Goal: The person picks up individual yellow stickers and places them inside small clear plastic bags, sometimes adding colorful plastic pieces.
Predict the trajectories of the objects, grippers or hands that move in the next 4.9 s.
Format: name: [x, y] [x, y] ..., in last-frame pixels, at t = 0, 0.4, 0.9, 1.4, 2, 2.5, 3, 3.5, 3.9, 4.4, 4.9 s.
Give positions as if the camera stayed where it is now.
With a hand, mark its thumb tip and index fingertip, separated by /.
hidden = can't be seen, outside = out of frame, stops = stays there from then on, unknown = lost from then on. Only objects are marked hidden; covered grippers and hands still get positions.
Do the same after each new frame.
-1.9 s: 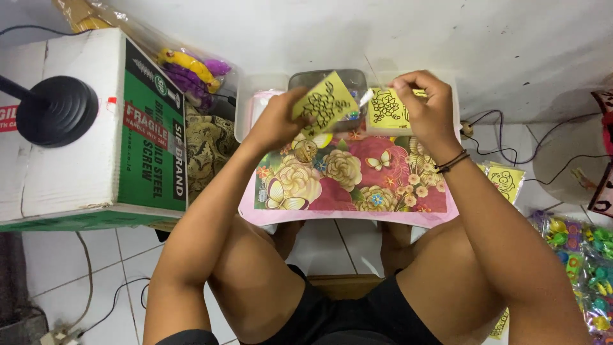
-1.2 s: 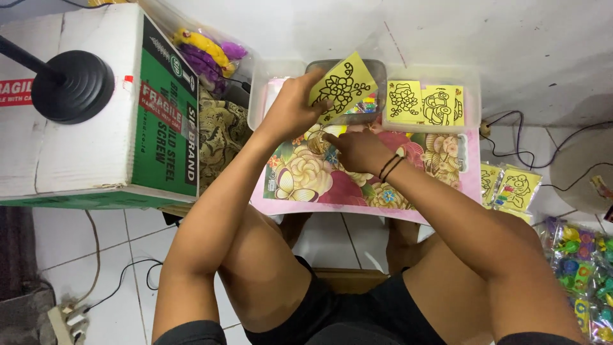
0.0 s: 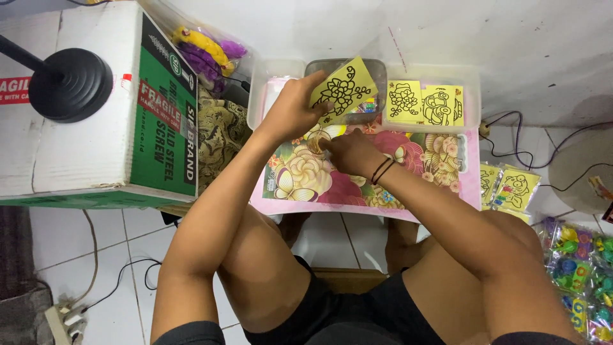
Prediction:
yellow flower sticker: [343, 89] [344, 90] [343, 91] [344, 93] [344, 92] [343, 92] [342, 89] [346, 99] [367, 128] [369, 126] [370, 120]
small clear plastic bag: [351, 81] [353, 82] [352, 84] [353, 85] [353, 85] [352, 85] [351, 80] [359, 87] [379, 122] [382, 119] [382, 111]
thin wooden stick: hidden hidden hidden hidden hidden hidden hidden [425, 63] [441, 109] [436, 100] [436, 99]
left hand: [330, 108]/[332, 83] [329, 109]/[333, 85] [329, 110]/[334, 87] [329, 111]/[333, 86] [330, 111]/[334, 86] [328, 111]/[333, 89] [330, 107]/[329, 88] [332, 121]/[332, 91] [349, 141]/[361, 119] [353, 138]/[360, 121] [358, 135]/[363, 119]
right hand: [336, 154]/[324, 147] [338, 156]/[328, 147] [341, 149]/[329, 148] [339, 146]/[331, 149] [337, 146]/[330, 151] [334, 143]/[334, 148] [350, 121]/[345, 118] [447, 61]/[446, 57] [433, 103]/[429, 92] [415, 119]/[416, 110] [412, 113]/[414, 103]

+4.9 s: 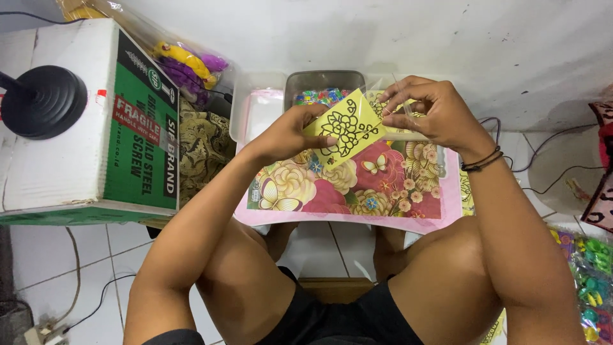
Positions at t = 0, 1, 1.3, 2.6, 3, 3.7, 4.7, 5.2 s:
yellow flower sticker: [345, 128] [341, 107] [342, 108] [361, 114] [362, 109] [364, 105] [370, 112] [359, 128]
small clear plastic bag: [355, 120] [350, 95] [351, 95] [361, 98] [361, 96] [363, 92] [368, 99] [358, 113]
left hand: [333, 143]/[339, 127] [334, 125]/[335, 104] [334, 125]/[334, 107] [335, 117]/[341, 114] [337, 114]/[338, 107] [343, 133]/[340, 124] [340, 138]/[344, 127] [340, 115]/[340, 110]
right hand: [384, 121]/[386, 111] [423, 70]/[387, 81] [414, 77]/[388, 77] [392, 103]/[396, 71] [385, 102]/[384, 94] [385, 96]/[386, 93] [393, 88]/[393, 98] [382, 118]/[381, 99]

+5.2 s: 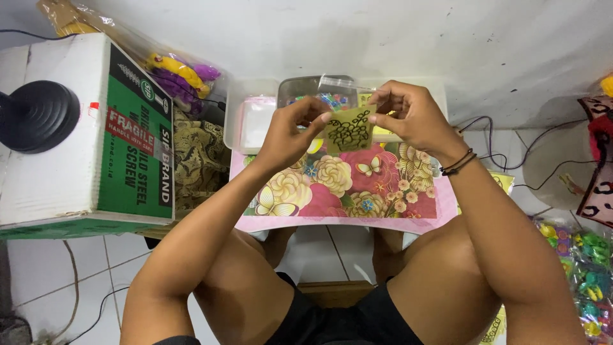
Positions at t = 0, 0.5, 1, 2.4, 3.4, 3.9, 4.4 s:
yellow flower sticker: [350, 129] [345, 129] [346, 127] [336, 126] [309, 98] [294, 89] [293, 92]
small clear plastic bag: [349, 115] [343, 116] [342, 115] [336, 117] [319, 86] [303, 77] [303, 81]
left hand: [330, 117]/[330, 112] [323, 112]/[325, 114] [324, 109]/[319, 95] [321, 111]/[322, 106] [299, 122]/[292, 111] [289, 115]/[280, 92] [283, 117]/[278, 93]
right hand: [372, 119]/[370, 100] [377, 110]/[384, 73] [368, 113]/[364, 89] [362, 102]/[355, 96] [374, 75]/[376, 55] [309, 101]/[311, 98] [305, 107]/[307, 100]

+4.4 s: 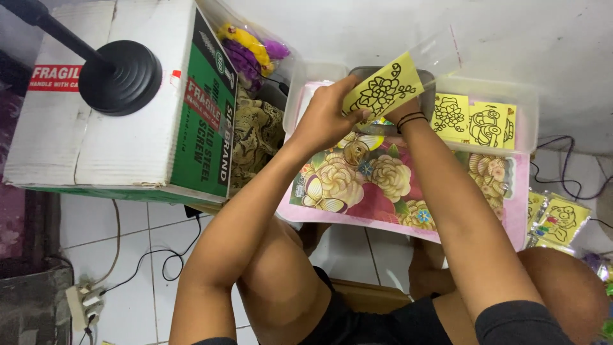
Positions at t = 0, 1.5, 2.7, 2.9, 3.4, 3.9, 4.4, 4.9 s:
yellow flower sticker: [383, 89] [403, 155] [411, 158] [410, 139] [428, 135] [412, 154] [423, 149] [423, 144]
small clear plastic bag: [397, 79] [419, 150] [424, 155] [420, 133] [432, 122] [412, 136] [422, 130] [425, 126]
strip of colorful plastic pieces: hidden [440, 142] [405, 151] [400, 134] [416, 148] [404, 168] [414, 165] [412, 160]
left hand: [366, 114]/[366, 87] [383, 166]/[387, 152] [401, 158]/[397, 158] [399, 141]/[399, 137] [411, 138]/[407, 131] [384, 98]/[382, 110] [397, 106]/[378, 84] [394, 111]/[405, 77]
right hand: [370, 102]/[372, 96] [461, 142]/[459, 133] [425, 150]/[423, 145] [459, 98]/[448, 104] [465, 112]/[489, 63] [435, 132]/[457, 80] [448, 123]/[475, 80] [452, 116]/[463, 103]

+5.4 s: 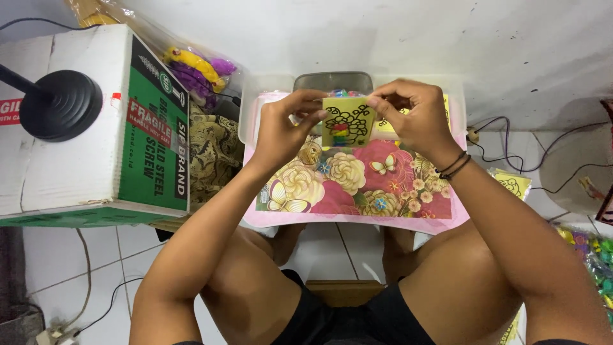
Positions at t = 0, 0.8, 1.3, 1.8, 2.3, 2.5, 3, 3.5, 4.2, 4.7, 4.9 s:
yellow flower sticker: [347, 122] [356, 130] [361, 125] [357, 116] [472, 97] [552, 146] [547, 253] [512, 233] [503, 223] stops
small clear plastic bag: [347, 120] [356, 129] [361, 124] [357, 115] [471, 96] [551, 144] [547, 252] [512, 232] [503, 223] stops
strip of colorful plastic pieces: [339, 134] [352, 147] [354, 141] [351, 133] [453, 112] [528, 155] [534, 252] [502, 237] hidden hidden hidden
left hand: [329, 115]/[328, 96] [324, 113]/[318, 91] [331, 115]/[335, 102] [325, 115]/[328, 96] [342, 127]/[345, 91] [339, 130]/[343, 97] [351, 137]/[353, 115] [350, 144]/[349, 132] [350, 149]/[355, 140] stops
right hand: [372, 99]/[371, 97] [374, 93]/[376, 102] [380, 84]/[381, 94] [385, 105]/[389, 63] [506, 98]/[536, 56] [592, 157]/outside [576, 266]/[579, 263] [532, 235]/[531, 234] [477, 236]/[480, 233] [479, 232]/[480, 231] [483, 227]/[488, 225]

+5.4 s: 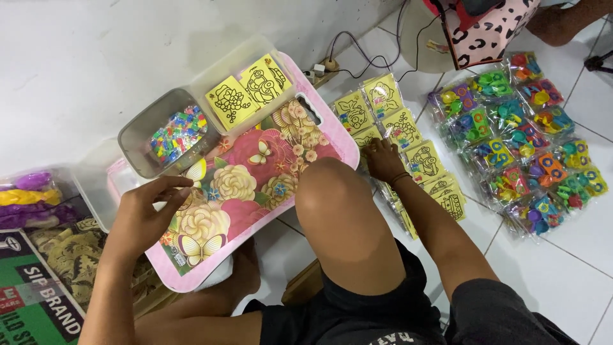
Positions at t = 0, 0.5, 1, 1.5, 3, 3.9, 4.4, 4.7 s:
small clear plastic bag: hidden hidden hidden hidden hidden [136, 174] [96, 184] [61, 161]
left hand: [184, 197]/[187, 184] [186, 198]/[190, 187] [185, 202]/[190, 188] [188, 203]/[193, 187] [158, 240]/[145, 227] [146, 243]/[144, 239] [147, 237]/[152, 234] [116, 216]/[130, 212]
right hand: [370, 157]/[364, 149] [388, 141]/[381, 118] [396, 127]/[391, 123] [398, 128]/[393, 119] [127, 163]/[108, 163] [148, 182]/[146, 185] [85, 174]/[91, 172] [109, 158]/[107, 151]

